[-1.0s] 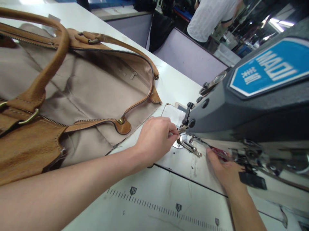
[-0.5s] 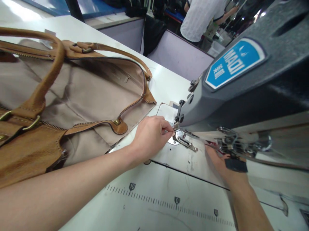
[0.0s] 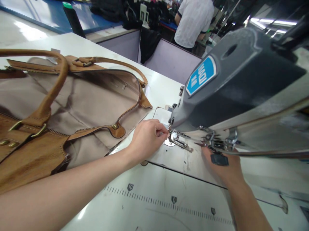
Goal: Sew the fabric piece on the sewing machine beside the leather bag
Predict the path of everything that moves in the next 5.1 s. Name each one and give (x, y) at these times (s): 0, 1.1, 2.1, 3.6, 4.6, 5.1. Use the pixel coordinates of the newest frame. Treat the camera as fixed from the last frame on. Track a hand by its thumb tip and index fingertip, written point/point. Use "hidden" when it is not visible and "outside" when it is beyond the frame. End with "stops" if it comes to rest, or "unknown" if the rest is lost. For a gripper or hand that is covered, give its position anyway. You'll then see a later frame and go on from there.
red-handled thread snips: (208, 146) (214, 148) (213, 150) (196, 160) (202, 148) (204, 147)
thin sewing thread: (169, 133) (168, 132) (169, 134) (179, 151) (169, 134) (168, 132)
left hand: (164, 134)/(167, 137) (168, 134)/(166, 137) (168, 135)/(165, 138) (179, 150)/(176, 153) (164, 136)/(167, 139) (164, 135)/(167, 138)
right hand: (205, 147)/(205, 147) (208, 146)/(204, 147) (208, 149)/(201, 146) (189, 158)/(186, 157) (193, 145)/(197, 149) (193, 144)/(196, 146)

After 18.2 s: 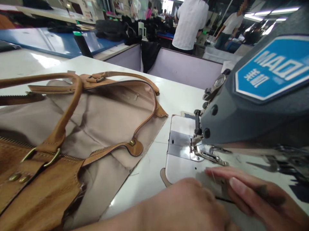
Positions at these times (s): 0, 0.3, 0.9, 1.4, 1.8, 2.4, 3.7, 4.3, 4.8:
red-handled thread snips: (265, 194) (262, 190) outside (249, 202) (238, 186) (234, 173) (229, 159) stops
thin sewing thread: (213, 176) (211, 184) (217, 204) (220, 181) (225, 182) (202, 156) (193, 146) stops
left hand: outside outside (219, 220)/(221, 227) (218, 183)/(218, 184) (222, 185)/(220, 186) (200, 158)/(201, 162) (187, 146)/(191, 148) (188, 146)/(191, 148) (190, 145)/(191, 149)
right hand: (235, 182)/(219, 171) (233, 181)/(209, 179) (248, 230)/outside (277, 186)/(246, 165) (227, 190)/(219, 173) (220, 166)/(224, 168) (212, 157)/(216, 150) stops

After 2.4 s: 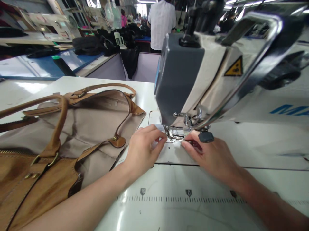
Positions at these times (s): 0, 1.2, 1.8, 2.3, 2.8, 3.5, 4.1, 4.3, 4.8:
red-handled thread snips: (194, 144) (195, 136) (196, 136) (196, 137) (202, 145) (203, 146) (192, 147) (202, 145) (187, 150)
thin sewing thread: (167, 137) (165, 132) (165, 132) (165, 132) (176, 143) (175, 145) (174, 142) (173, 141) (178, 148)
left hand: (165, 138)/(167, 141) (161, 133)/(164, 134) (161, 133)/(164, 134) (162, 132)/(164, 134) (176, 143)/(176, 145) (172, 145)/(174, 149) (172, 143)/(170, 149) (170, 141)/(169, 147) (177, 149)/(174, 155)
right hand: (184, 141)/(189, 143) (183, 137)/(187, 132) (184, 138)/(188, 133) (183, 137)/(187, 133) (184, 145)/(178, 143) (191, 147)/(193, 151) (184, 147)/(184, 143) (190, 144)/(188, 138) (179, 148)/(179, 146)

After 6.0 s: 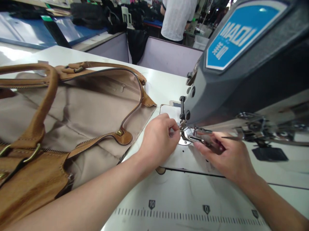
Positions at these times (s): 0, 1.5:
thin sewing thread: (180, 130) (175, 125)
left hand: (173, 131)/(177, 136) (165, 115)/(165, 120)
right hand: (197, 141)/(200, 142) (190, 137)/(195, 134)

